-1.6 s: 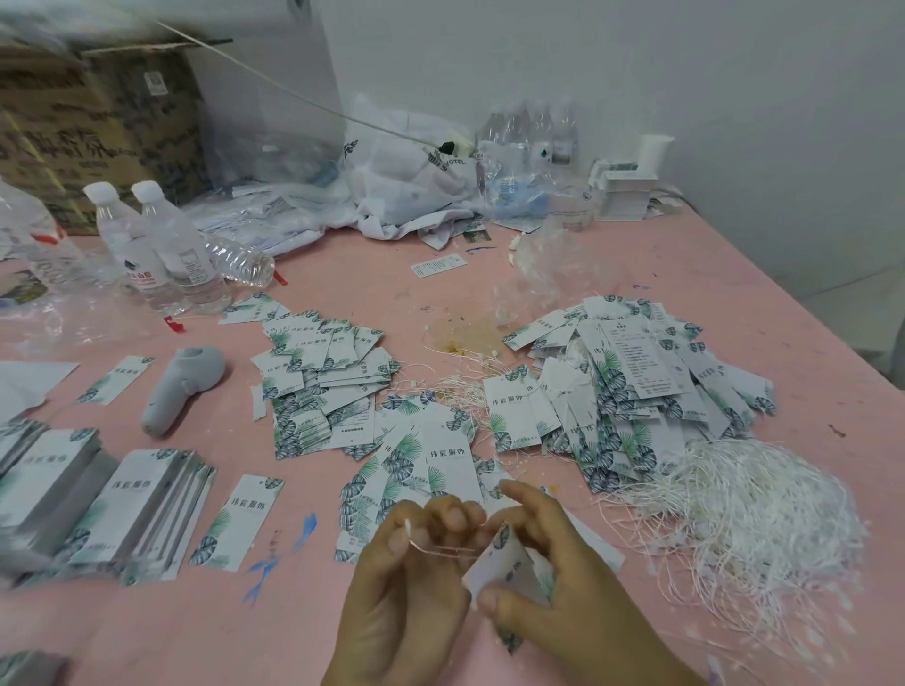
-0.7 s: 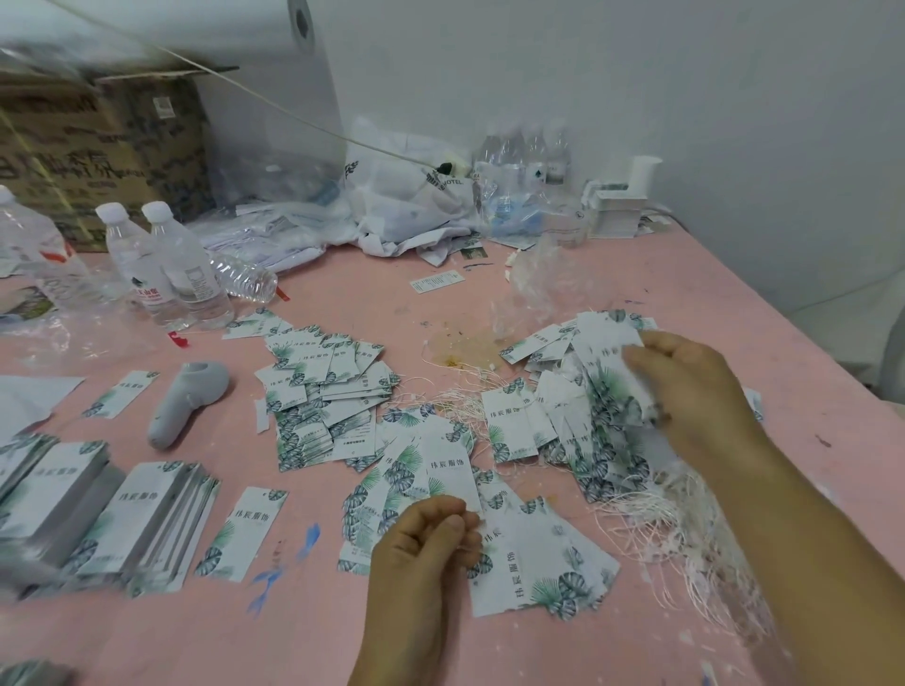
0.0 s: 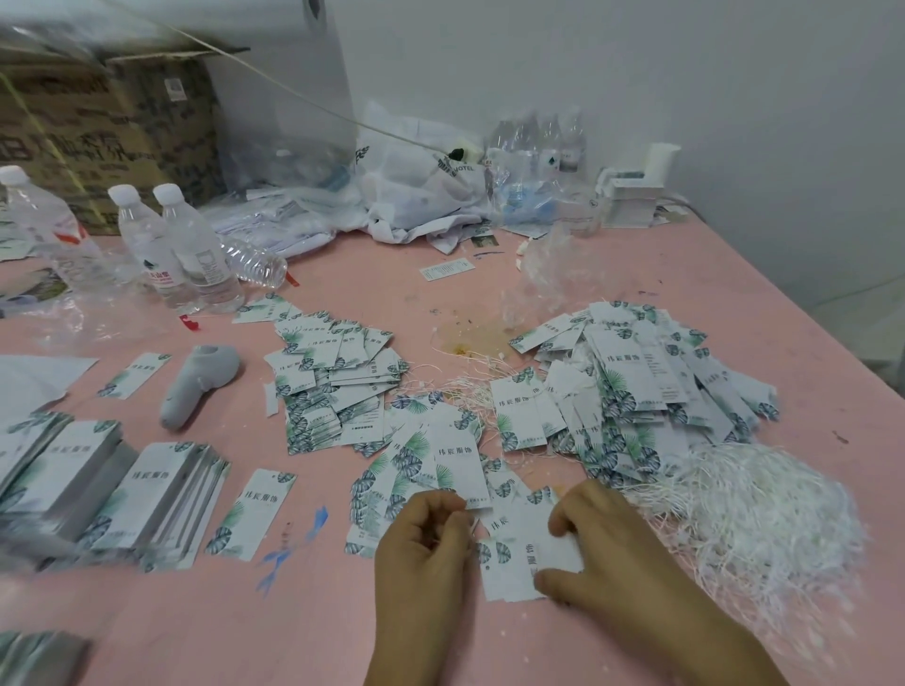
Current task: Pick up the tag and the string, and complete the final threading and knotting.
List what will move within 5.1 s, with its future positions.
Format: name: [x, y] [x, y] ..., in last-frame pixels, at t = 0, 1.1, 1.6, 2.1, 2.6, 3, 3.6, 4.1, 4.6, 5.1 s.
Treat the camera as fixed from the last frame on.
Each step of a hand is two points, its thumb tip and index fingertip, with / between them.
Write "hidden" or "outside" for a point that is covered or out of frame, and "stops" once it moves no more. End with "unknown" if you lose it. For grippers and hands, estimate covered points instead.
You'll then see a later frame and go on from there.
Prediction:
white leaf-print card tag: hidden [584, 512] [579, 520] [435, 532] [437, 534] [441, 534] hidden hidden hidden hidden
translucent leaf-print tag: [460, 467] [460, 467] [460, 467] [460, 467] [466, 464] [491, 452] [482, 563] [481, 560] [490, 567] [502, 589]
white string with snap fastener: hidden hidden hidden hidden hidden hidden hidden hidden [684, 508] [548, 546]
small bunch of loose leaf-print tags: [526, 552] [546, 527] [522, 536] stops
left hand: [459, 519]/[474, 515] [456, 501]/[461, 500] [501, 522]/[501, 507] [416, 500]/[437, 492] [411, 493]/[434, 490] [413, 485]/[460, 496] [462, 503]/[500, 508] [459, 501]/[462, 465] [477, 509]/[483, 482] [528, 559]/[508, 499]
right hand: [528, 577]/[545, 530] [587, 485]/[608, 529] [584, 473]/[567, 493] [480, 477]/[489, 467] [471, 472]/[501, 485] [506, 458]/[512, 494] [534, 518]/[563, 550] [652, 545]/[648, 562] [670, 467]/[656, 446] [542, 521]/[531, 501]

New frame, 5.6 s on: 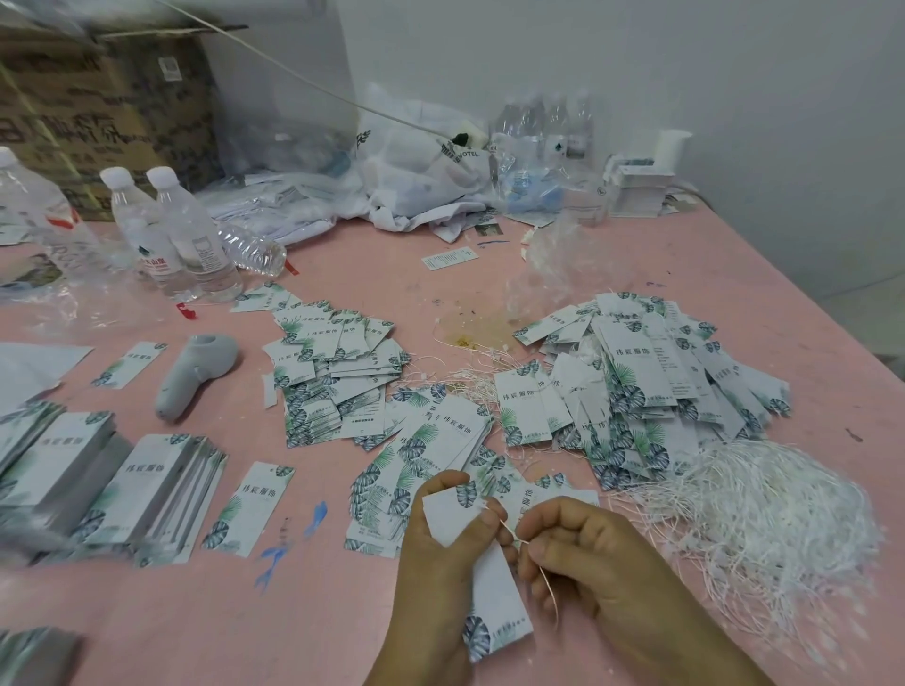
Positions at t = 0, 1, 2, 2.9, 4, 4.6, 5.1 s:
white leaf-print card tag: hidden hidden hidden hidden [485, 533] [483, 533] [492, 596]
translucent leaf-print tag: [485, 577] [478, 574] [505, 577] [515, 580] [531, 607] [529, 607] [533, 597]
white string with snap fastener: [534, 563] [601, 500] [528, 514] [532, 514] hidden hidden hidden
left hand: [501, 521]/[469, 479] [478, 509]/[462, 480] [535, 544]/[506, 501] [546, 558]/[521, 508] [544, 564]/[519, 509] [540, 564]/[517, 506] [534, 537]/[535, 527]
right hand: [518, 556]/[515, 543] [660, 502]/[636, 484] [520, 520]/[517, 545] [528, 524]/[538, 558] [508, 538]/[542, 555] [515, 546]/[534, 559] [517, 534]/[538, 554]

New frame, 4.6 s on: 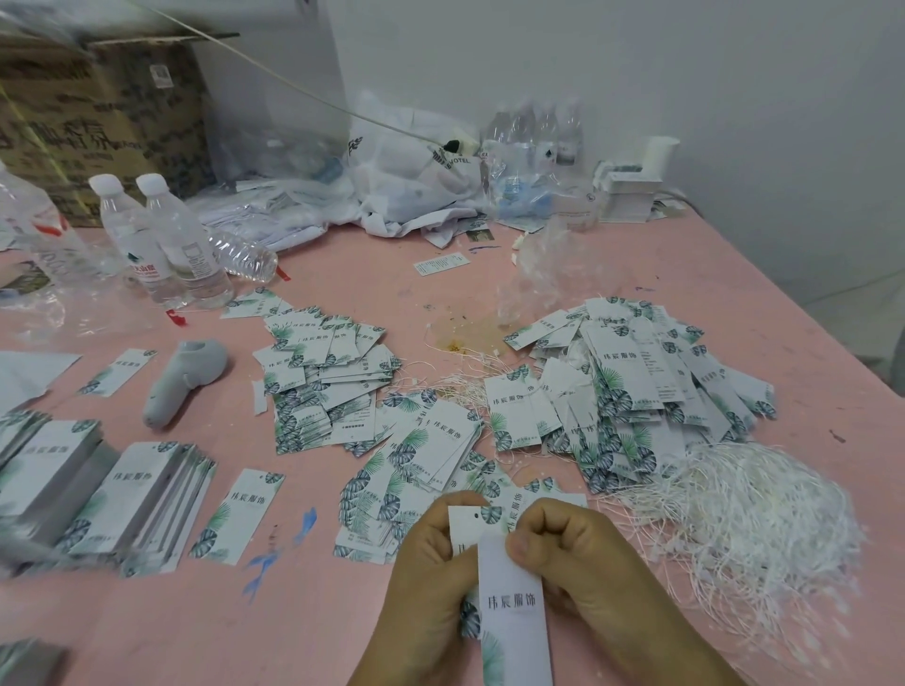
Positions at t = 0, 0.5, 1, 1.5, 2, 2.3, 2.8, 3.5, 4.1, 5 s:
white leaf-print card tag: [470, 537] [479, 601] [466, 573] [496, 596] [495, 565] [489, 552] [499, 566] [494, 552] [488, 543] [495, 562]
translucent leaf-print tag: [513, 611] [519, 601] [500, 592] [550, 631] [549, 639] [546, 633] [546, 637] [546, 625] [531, 588] [503, 556]
white string with snap fastener: hidden hidden hidden hidden hidden hidden [509, 530] [476, 517] [459, 510] [485, 516]
left hand: [526, 568]/[504, 510] [520, 541]/[522, 531] [493, 536]/[479, 542] [494, 535]/[493, 537] [494, 547]/[478, 500] [512, 552]/[505, 518] [500, 540]/[500, 514] [475, 501]/[483, 514] [423, 492]/[437, 497] [487, 554]/[476, 504]
right hand: [501, 550]/[521, 563] [503, 538]/[525, 558] [534, 532]/[527, 538] [510, 545]/[504, 515] [508, 534]/[513, 533] [507, 543]/[516, 547] [513, 546]/[506, 545] [541, 544]/[530, 513] [567, 538]/[553, 536] [603, 526]/[555, 493]

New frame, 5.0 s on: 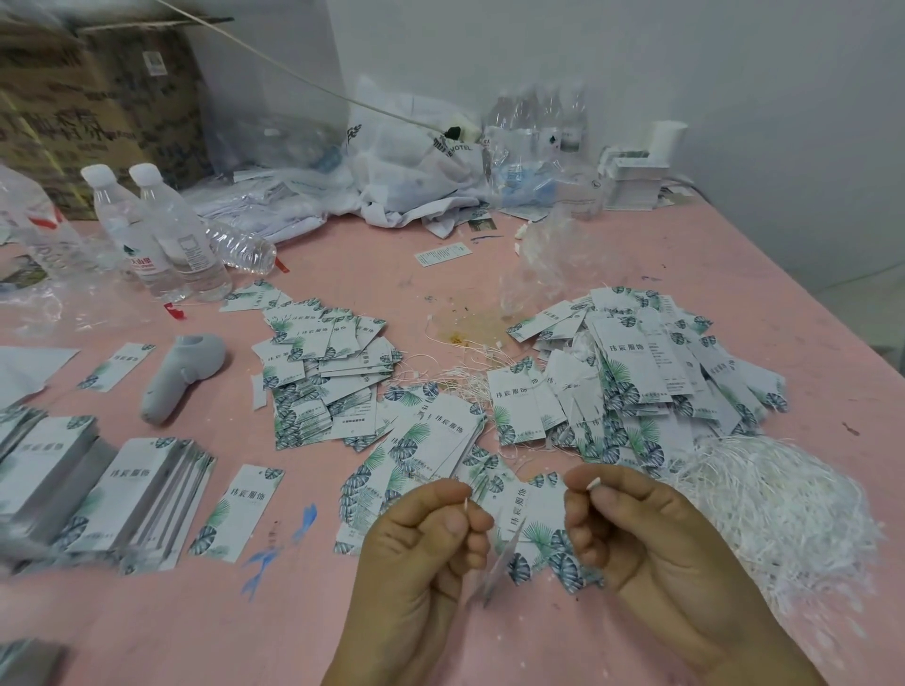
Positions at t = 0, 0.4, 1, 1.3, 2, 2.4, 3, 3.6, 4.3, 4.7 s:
white leaf-print card tag: [498, 563] [508, 572] [510, 456] [495, 451] [527, 438] [521, 446] [512, 457] hidden hidden hidden
translucent leaf-print tag: [506, 557] [535, 572] hidden hidden hidden hidden hidden hidden hidden hidden
white string with snap fastener: [488, 515] [562, 487] [539, 374] [532, 366] [543, 366] [546, 362] [539, 363] [544, 364] [549, 371] [502, 334]
left hand: [489, 556]/[479, 501] [508, 497]/[516, 486] [537, 377]/[544, 354] [528, 369]/[541, 352] [549, 363]/[555, 361] [536, 366]/[552, 358] [530, 366]/[548, 364] [542, 375]/[555, 364] [562, 377]/[557, 368] [504, 346]/[508, 347]
right hand: [612, 527]/[560, 491] [576, 472]/[552, 447] [534, 383]/[534, 352] [526, 394]/[533, 357] [552, 374]/[544, 349] [564, 373]/[545, 345] [554, 373]/[542, 345] [550, 377]/[541, 349] [542, 394]/[552, 377] [471, 442]/[473, 364]

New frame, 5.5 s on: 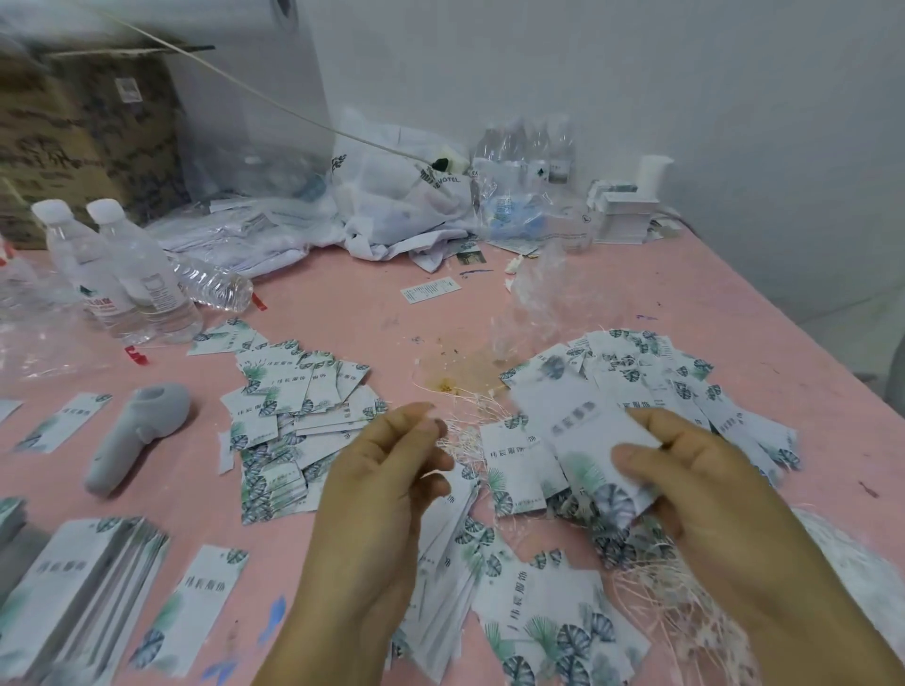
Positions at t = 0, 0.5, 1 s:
white leaf-print card tag: [588, 447] [662, 447] [662, 447]
translucent leaf-print tag: [585, 441] [662, 444] [662, 444]
left hand: [435, 421]/[440, 419] [448, 433]/[454, 418] outside/[428, 628]
right hand: [622, 457]/[598, 424] [660, 419]/[658, 398] [545, 646]/[532, 542]

